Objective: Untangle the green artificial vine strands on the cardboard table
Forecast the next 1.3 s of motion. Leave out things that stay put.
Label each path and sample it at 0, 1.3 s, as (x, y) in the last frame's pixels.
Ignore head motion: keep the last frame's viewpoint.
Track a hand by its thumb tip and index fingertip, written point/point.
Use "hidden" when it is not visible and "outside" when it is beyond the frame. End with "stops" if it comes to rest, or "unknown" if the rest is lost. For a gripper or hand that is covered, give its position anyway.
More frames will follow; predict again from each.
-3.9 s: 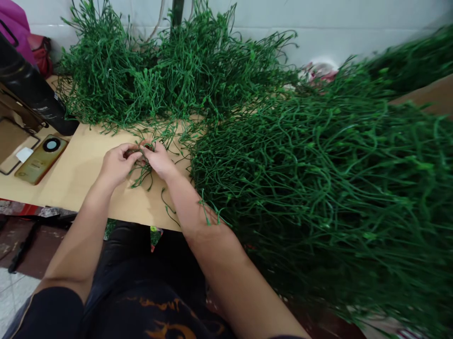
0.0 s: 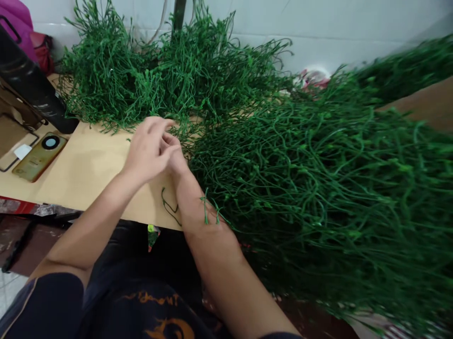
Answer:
left hand: (176, 147)/(177, 129) (159, 168)/(152, 179)

